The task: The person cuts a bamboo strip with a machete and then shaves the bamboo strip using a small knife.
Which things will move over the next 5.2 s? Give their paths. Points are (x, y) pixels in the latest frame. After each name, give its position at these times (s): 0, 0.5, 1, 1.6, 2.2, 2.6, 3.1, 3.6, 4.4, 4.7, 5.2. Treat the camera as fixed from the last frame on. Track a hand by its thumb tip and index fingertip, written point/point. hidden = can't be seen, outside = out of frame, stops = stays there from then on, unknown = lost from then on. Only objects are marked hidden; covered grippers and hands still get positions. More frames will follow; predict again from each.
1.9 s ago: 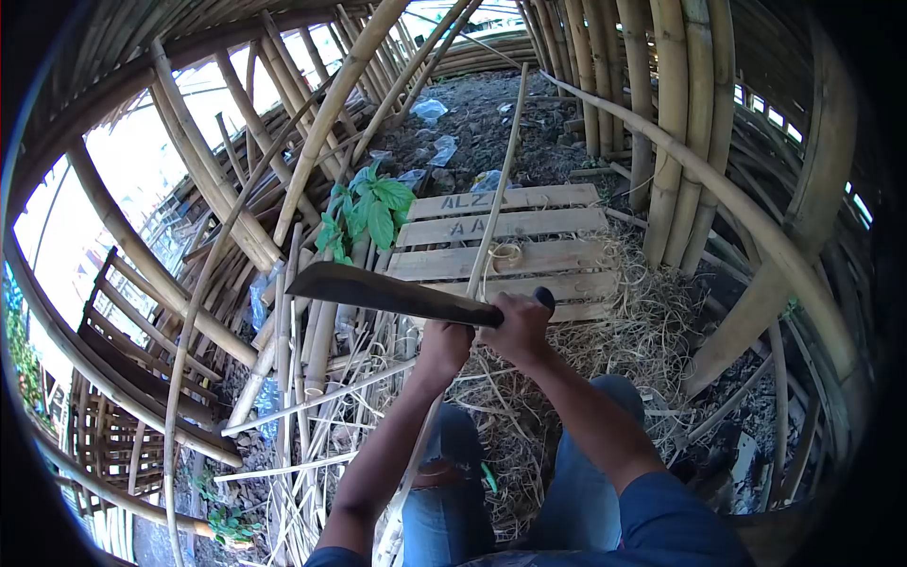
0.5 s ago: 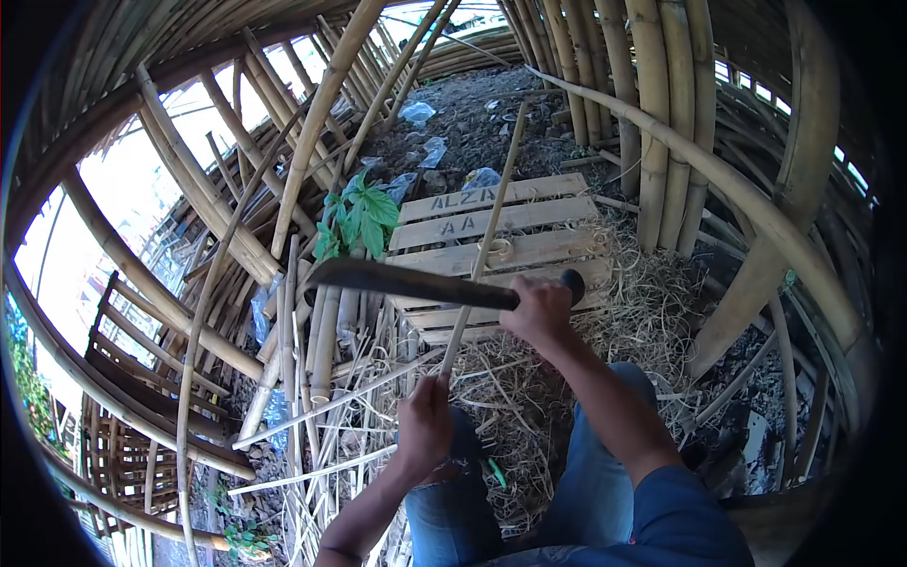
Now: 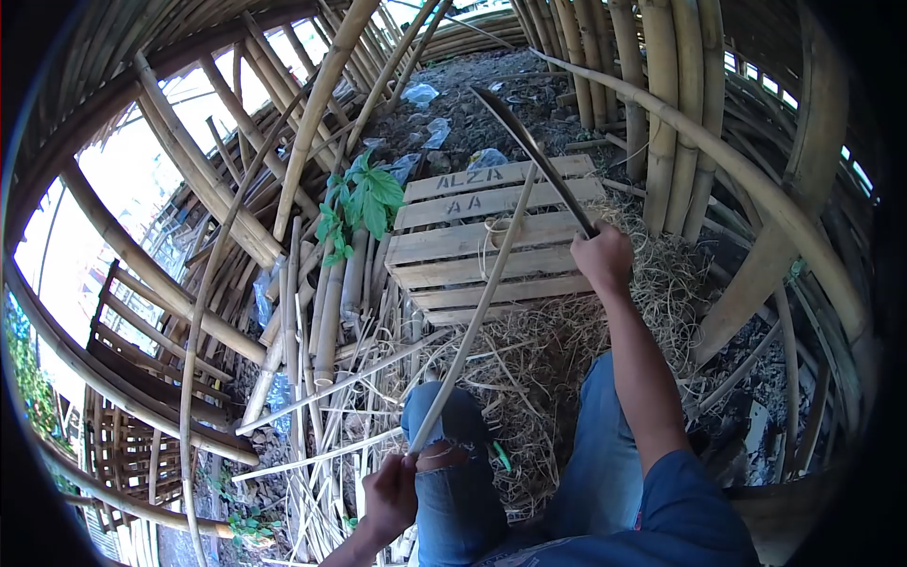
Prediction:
machete with black handle: (550, 170) (623, 163) (507, 245) (522, 233) (525, 242) (531, 238) (548, 229) (570, 233) (568, 214) (563, 213) (473, 257)
long thin bamboo strip: (465, 347) (371, 361) (361, 294) (421, 257) (344, 261) (331, 237) (362, 242) (409, 246) (313, 274) (425, 276) (381, 341)
left hand: (409, 459)/(414, 472) (300, 390)/(304, 402) (341, 266)/(318, 283) (362, 205)/(392, 211) (147, 167)/(150, 162) (105, 150)/(110, 146) (86, 176)/(98, 170) (59, 264)/(75, 270) (31, 277)/(49, 283) (81, 249)/(79, 251) (113, 172)/(114, 179)
right hand: (585, 234)/(590, 237) (582, 214)/(583, 220) (514, 344)/(507, 339) (496, 338)/(498, 330) (515, 359)/(514, 349) (518, 338)/(520, 330) (526, 325)/(526, 315) (542, 295)/(546, 282) (584, 253)/(548, 293) (563, 265)/(547, 296) (530, 415)/(503, 388)

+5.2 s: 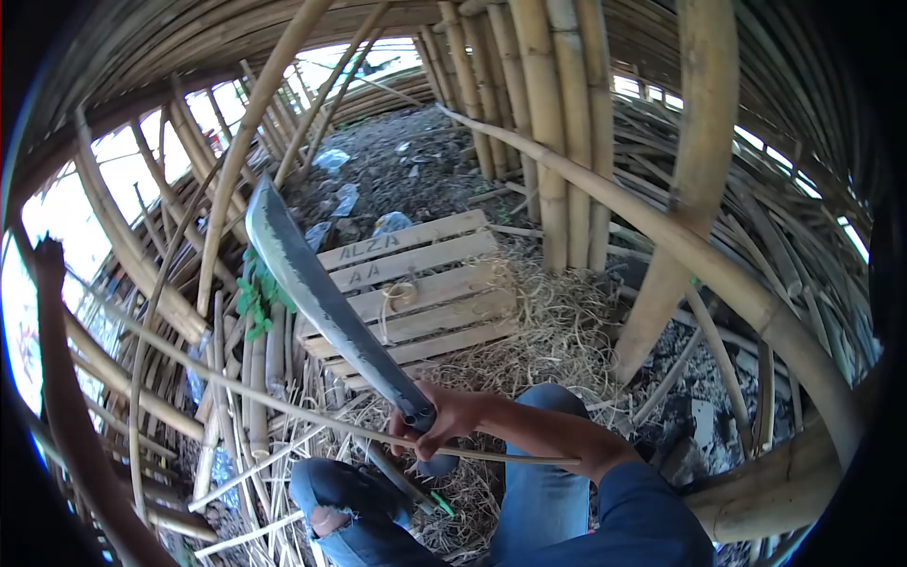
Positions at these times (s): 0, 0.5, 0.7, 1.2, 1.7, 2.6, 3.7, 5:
machete with black handle: (347, 329) (391, 301) (393, 300) (401, 270) (360, 307) (381, 329) (445, 318) (443, 465)
long thin bamboo strip: (291, 408) (300, 334) (293, 311) (175, 305) (382, 366) (380, 403) (332, 450) (296, 454)
small knife with green handle: (439, 500) (439, 500) (439, 500) (439, 500) (439, 500) (439, 500) (439, 500) (428, 460)
left hand: (53, 242)/(54, 250) (194, 241)/(202, 232) (225, 245)/(241, 238) (153, 199)/(179, 202) (377, 378)/(393, 383) (380, 422)/(380, 418) (325, 496)/(338, 498) (284, 412)/(300, 415)
right hand: (418, 462)/(394, 440) (399, 427)/(402, 417) (399, 396)/(403, 394) (425, 333)/(440, 342) (429, 341)/(446, 347) (446, 343)/(450, 332) (493, 348)/(499, 342) (432, 466)/(439, 465)

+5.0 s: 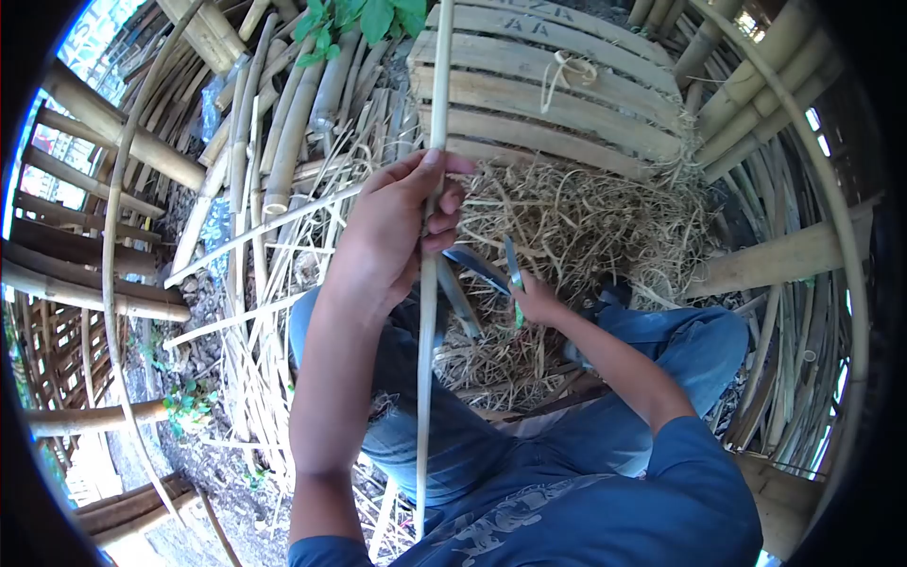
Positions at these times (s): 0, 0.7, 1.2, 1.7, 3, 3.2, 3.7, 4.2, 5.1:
long thin bamboo strip: (431, 241) (476, 142) (550, 145) (567, 159) (574, 193) (580, 230) (569, 240) (575, 236) (541, 292)
small knife with green handle: (514, 278) (591, 154) (610, 118) (643, 93) (681, 118) (694, 89) (713, 107) (693, 122) (622, 175)
left hand: (439, 153)/(469, 168) (476, 148)/(505, 166) (548, 149)/(570, 174) (562, 190)/(566, 214) (548, 278)/(542, 282) (545, 310)/(541, 312) (528, 329)/(527, 328) (528, 327)/(524, 333) (564, 215)/(576, 234)
right hand: (509, 285)/(512, 286) (585, 144)/(578, 165) (578, 141)/(597, 156) (601, 119)/(619, 142) (644, 126)/(646, 147) (654, 96)/(659, 129) (673, 111)/(677, 145) (677, 109)/(678, 149) (587, 193)/(600, 199)

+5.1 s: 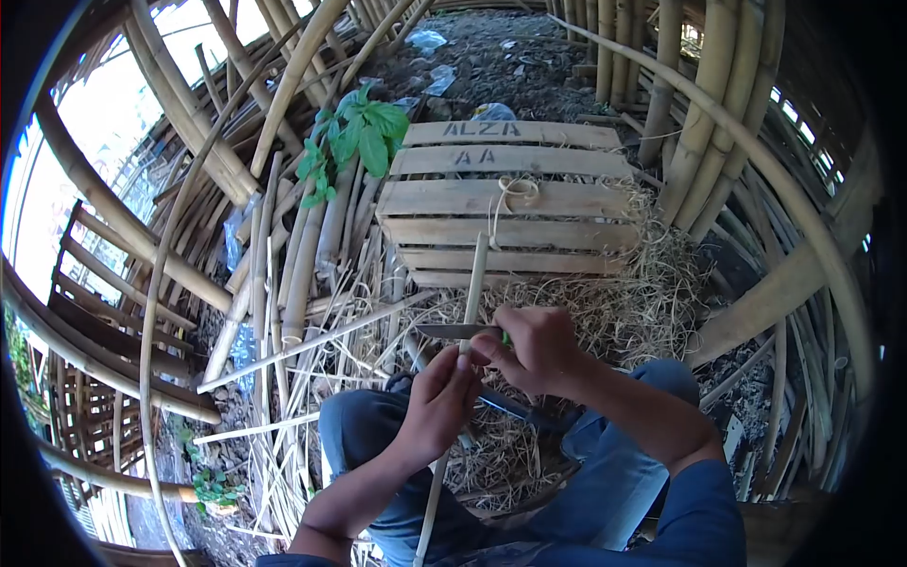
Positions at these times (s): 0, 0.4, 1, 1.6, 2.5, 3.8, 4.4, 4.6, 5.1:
long thin bamboo strip: (451, 418) (451, 425) (439, 430) (443, 426) (452, 405) (478, 417) (487, 415) (493, 414) (446, 422)
small knife with green handle: (468, 333) (516, 265) (492, 290) (500, 278) (482, 364) hidden (524, 286) (528, 281) hidden
left hand: (465, 357)/(483, 368) (469, 370)/(477, 394) (457, 373)/(467, 397) (455, 371)/(466, 398) (453, 364)/(470, 397) (477, 360)/(477, 419) (487, 365)/(472, 430) (497, 371)/(476, 432) (450, 353)/(442, 404)
right hand: (477, 338)/(508, 333) (510, 296)/(538, 300) (491, 310)/(522, 317) (496, 308)/(524, 318) (505, 323)/(511, 344) (568, 233)/(568, 247) (550, 269)/(540, 283) (555, 264)/(548, 276) (564, 237)/(565, 254)

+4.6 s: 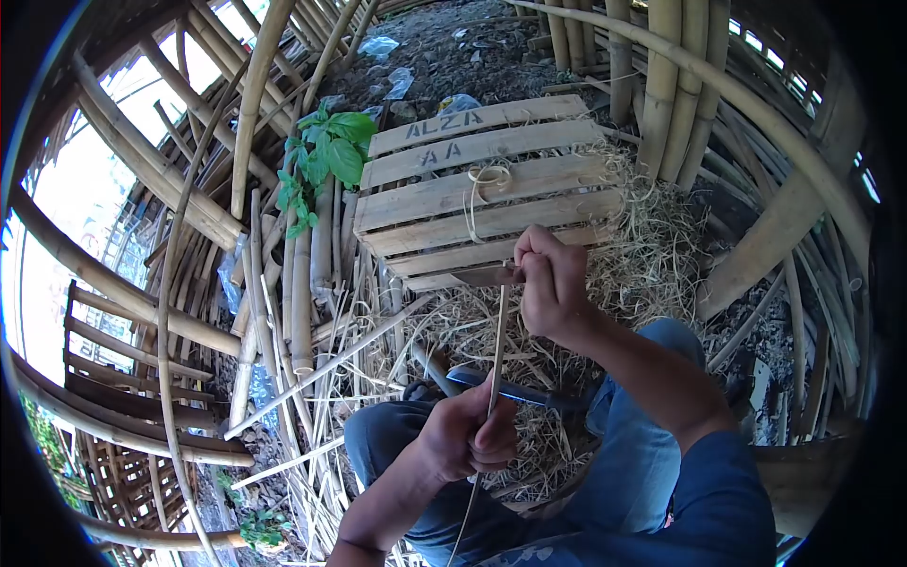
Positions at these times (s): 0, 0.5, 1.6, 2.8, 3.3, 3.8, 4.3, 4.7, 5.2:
long thin bamboo strip: (490, 418) (447, 432) (450, 440) (454, 422) (415, 425) (460, 404) (464, 365) (459, 367) (477, 380)
small knife with green handle: (503, 275) hidden hidden (509, 238) (491, 281) (502, 252) (480, 289) (464, 315) (536, 189)
left hand: (488, 373)/(476, 440) (439, 363)/(439, 416) (436, 373)/(453, 437) (445, 365)/(451, 428) (384, 341)/(393, 399) (444, 367)/(494, 406) (457, 373)/(484, 389) (446, 373)/(464, 420) (462, 397)/(470, 447)
right hand: (528, 251)/(523, 265) (542, 217)/(547, 234) (507, 265)/(511, 290) (478, 259)/(479, 269) (465, 313)/(462, 316) (463, 269)/(466, 284) (504, 255)/(515, 275) (471, 323)/(500, 318) (553, 202)/(558, 216)

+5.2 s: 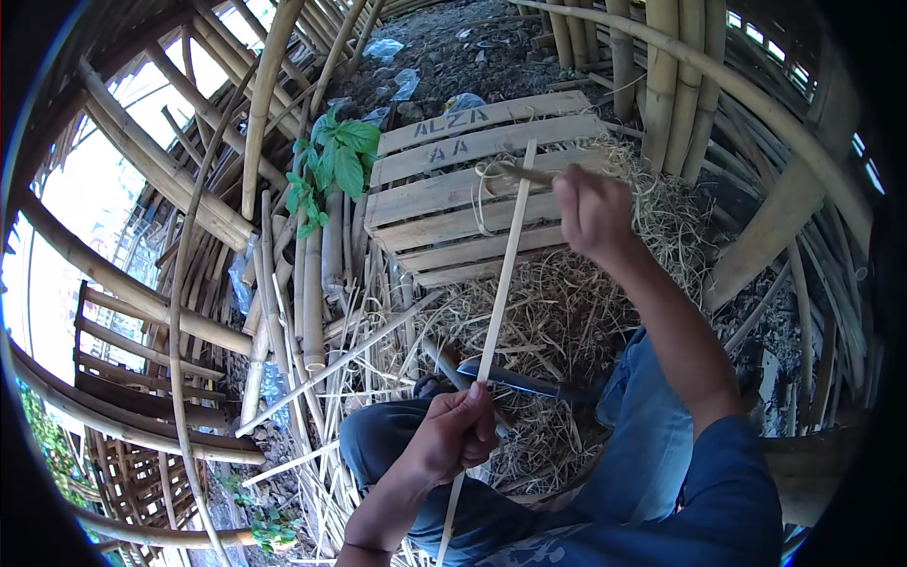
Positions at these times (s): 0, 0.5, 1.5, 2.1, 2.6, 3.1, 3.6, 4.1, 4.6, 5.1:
long thin bamboo strip: (486, 361) (490, 347) (480, 343) (457, 347) (465, 335) (478, 331) (484, 347) (477, 330) (495, 336) (500, 328)
small knife with green handle: (539, 177) (515, 251) (508, 234) (490, 303) (471, 367) (474, 371) (492, 297) (486, 334) (530, 200) (521, 260)
left hand: (471, 378)/(480, 427) (470, 367)/(481, 420) (479, 384)/(481, 387) (456, 383)/(474, 392) (450, 358)/(475, 393) (467, 365)/(488, 397) (475, 370)/(486, 411) (465, 375)/(468, 419) (474, 383)/(473, 429) (480, 391)/(477, 437)
right hand: (555, 189)/(561, 204) (500, 251)/(498, 283) (513, 247)/(541, 251) (601, 160)/(609, 179) (476, 371)/(509, 352) (481, 369)/(515, 351) (503, 302)/(530, 303) (497, 318)/(526, 304) (535, 220)/(556, 236) (548, 237)/(557, 242)

